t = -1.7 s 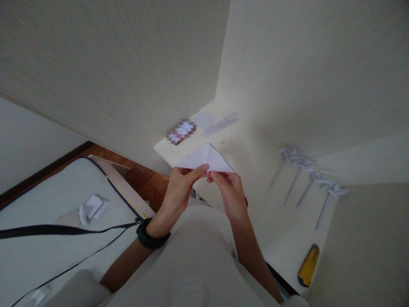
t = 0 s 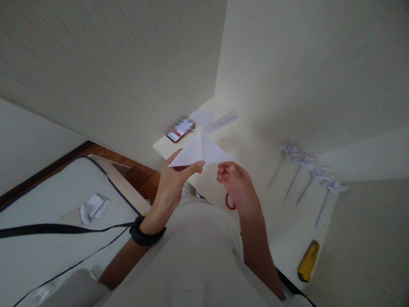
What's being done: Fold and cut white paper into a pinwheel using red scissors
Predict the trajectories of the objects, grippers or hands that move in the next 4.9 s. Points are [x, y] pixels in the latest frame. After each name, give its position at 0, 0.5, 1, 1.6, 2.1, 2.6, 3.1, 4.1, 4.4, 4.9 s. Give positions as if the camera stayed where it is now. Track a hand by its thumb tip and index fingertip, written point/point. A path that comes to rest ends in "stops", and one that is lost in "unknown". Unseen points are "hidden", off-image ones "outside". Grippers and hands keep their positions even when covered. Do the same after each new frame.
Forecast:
white paper square: [202, 151] [210, 156] [212, 157] [215, 156] [214, 155] [216, 155] [213, 159] [207, 169] [209, 167] [207, 176]
left hand: [205, 162]/[196, 162] [213, 169]/[206, 163] [208, 168]/[202, 160] [211, 172]/[205, 156] [208, 168]/[199, 157] [200, 163]/[191, 148] [183, 153]/[183, 144] [197, 167]/[206, 166] [207, 178]/[209, 171] [209, 171]/[204, 173]
right hand: [228, 164]/[222, 168] [215, 166]/[215, 178] [219, 165]/[222, 176] [222, 164]/[226, 175] [220, 165]/[222, 176] [221, 166]/[225, 178] [220, 167]/[223, 176] [215, 172]/[216, 171] [212, 171]/[213, 171] [221, 166]/[216, 165]

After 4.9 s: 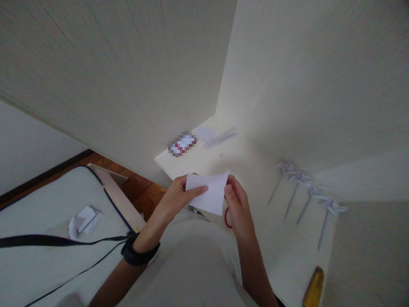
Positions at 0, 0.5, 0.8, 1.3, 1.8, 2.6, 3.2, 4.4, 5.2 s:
white paper square: [208, 192] [209, 193] [209, 195] [210, 196] [206, 189] [202, 181] [207, 180] [220, 192] [218, 186]
left hand: [210, 187]/[205, 188] [211, 185]/[208, 189] [211, 188]/[208, 191] [211, 189]/[208, 192] [206, 187]/[203, 183] [201, 174]/[200, 173] [211, 179]/[205, 177] [211, 197]/[214, 185] [203, 181]/[203, 175]
right hand: [223, 182]/[217, 181] [219, 182]/[217, 186] [220, 181]/[220, 189] [224, 181]/[223, 182] [227, 181]/[225, 185] [214, 193]/[218, 199] [219, 191]/[221, 199] [235, 180]/[232, 184] [240, 179]/[235, 182]

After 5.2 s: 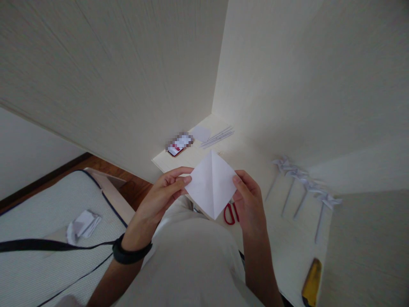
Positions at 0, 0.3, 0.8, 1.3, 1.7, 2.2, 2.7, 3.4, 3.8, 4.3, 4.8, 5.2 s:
white paper square: [212, 183] [210, 183] [207, 181] [200, 175] [195, 167] [182, 145] [168, 96] hidden hidden hidden hidden hidden
red-handled scissors: [231, 208] [231, 208] [231, 208] [231, 208] [229, 207] [226, 203] [209, 180] hidden hidden hidden hidden hidden
left hand: [196, 178]/[197, 173] [202, 184]/[203, 174] [203, 184]/[202, 175] [197, 175]/[196, 172] [191, 165]/[190, 160] [169, 143]/[171, 144] [145, 93]/[148, 98] unknown
right hand: [233, 176]/[228, 178] [229, 175]/[227, 179] [226, 176]/[225, 180] [234, 180]/[232, 182] [233, 212]/[236, 207] [227, 204]/[230, 200] [211, 185]/[207, 184] [230, 237]/[204, 197] [212, 228]/[202, 207] [186, 222]/[198, 209] [177, 236]/[194, 218] [175, 242]/[193, 219]

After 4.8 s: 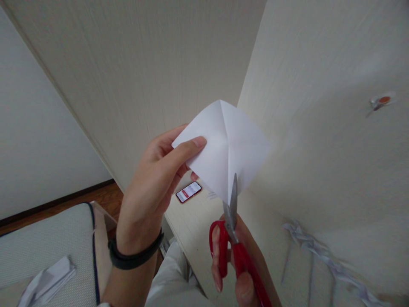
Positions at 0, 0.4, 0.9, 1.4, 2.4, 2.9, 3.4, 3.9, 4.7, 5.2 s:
left hand: [210, 138]/[212, 140] [210, 139]/[216, 138] [210, 141]/[213, 140] [207, 145]/[214, 137] [212, 141]/[212, 146] [211, 147]/[214, 145] [211, 141]/[212, 146] [210, 141]/[210, 148] stops
right hand: [201, 257]/[211, 249] [200, 258]/[211, 248] [201, 259]/[208, 243] [191, 265]/[208, 223] [196, 256]/[207, 246] [205, 246]/[209, 247] [223, 249]/[211, 247] [231, 254]/[212, 248] [227, 251]/[216, 257] [219, 254]/[213, 253]

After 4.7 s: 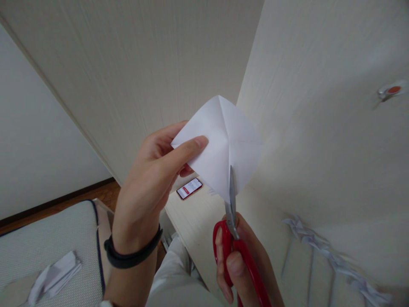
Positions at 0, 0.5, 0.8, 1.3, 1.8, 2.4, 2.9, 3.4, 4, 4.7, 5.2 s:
white paper square: [224, 145] [224, 145] [224, 145] [225, 148] [226, 150] [227, 150] [226, 150] [226, 150] [226, 151] [225, 153] [229, 157]
left hand: [210, 136]/[209, 144] [210, 138]/[209, 145] [209, 138]/[210, 144] [213, 140]/[214, 145] [213, 143]/[219, 135] [215, 142]/[219, 137] [214, 142]/[218, 137] [213, 142]/[218, 139] [214, 144]/[217, 140] [212, 145]/[215, 144] [217, 152]/[218, 150]
right hand: [228, 247]/[216, 252] [219, 250]/[214, 249] [222, 248]/[214, 248] [232, 247]/[212, 239] [236, 244]/[213, 240] [223, 235]/[216, 246] [219, 237]/[213, 247] [225, 241]/[215, 248] [224, 237]/[215, 246] [219, 241]/[211, 237] [236, 238]/[205, 226]

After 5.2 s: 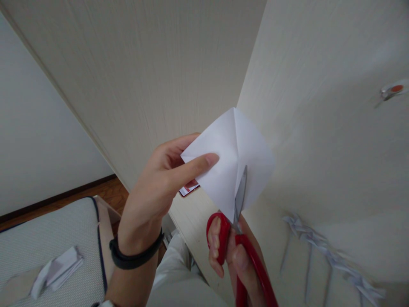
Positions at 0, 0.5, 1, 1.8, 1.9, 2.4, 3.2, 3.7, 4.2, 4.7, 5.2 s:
white paper square: [233, 160] [232, 160] [232, 159] [233, 159] [233, 159] [233, 160] [234, 160] [233, 161] [232, 160] [224, 156] [219, 208]
red-handled scissors: [236, 225] [235, 224] [236, 225] [235, 226] [235, 226] [235, 226] [236, 227] [236, 227] [235, 227] [222, 236] [276, 210]
left hand: [221, 155]/[222, 153] [215, 158]/[217, 152] [220, 157]/[221, 152] [221, 156]/[222, 153] [220, 156]/[221, 154] [221, 157]/[221, 155] [217, 159]/[220, 153] [216, 160]/[219, 155] [215, 161]/[218, 157] [212, 152]/[214, 145] [215, 186]/[227, 152]
right hand: [241, 242]/[208, 227] [232, 235]/[214, 237] [229, 234]/[214, 239] [223, 226]/[221, 243] [221, 228]/[221, 245] [217, 228]/[220, 242] [218, 225]/[224, 240] [218, 224]/[222, 244] [218, 227]/[218, 243] [204, 260]/[201, 247] [255, 220]/[252, 212]

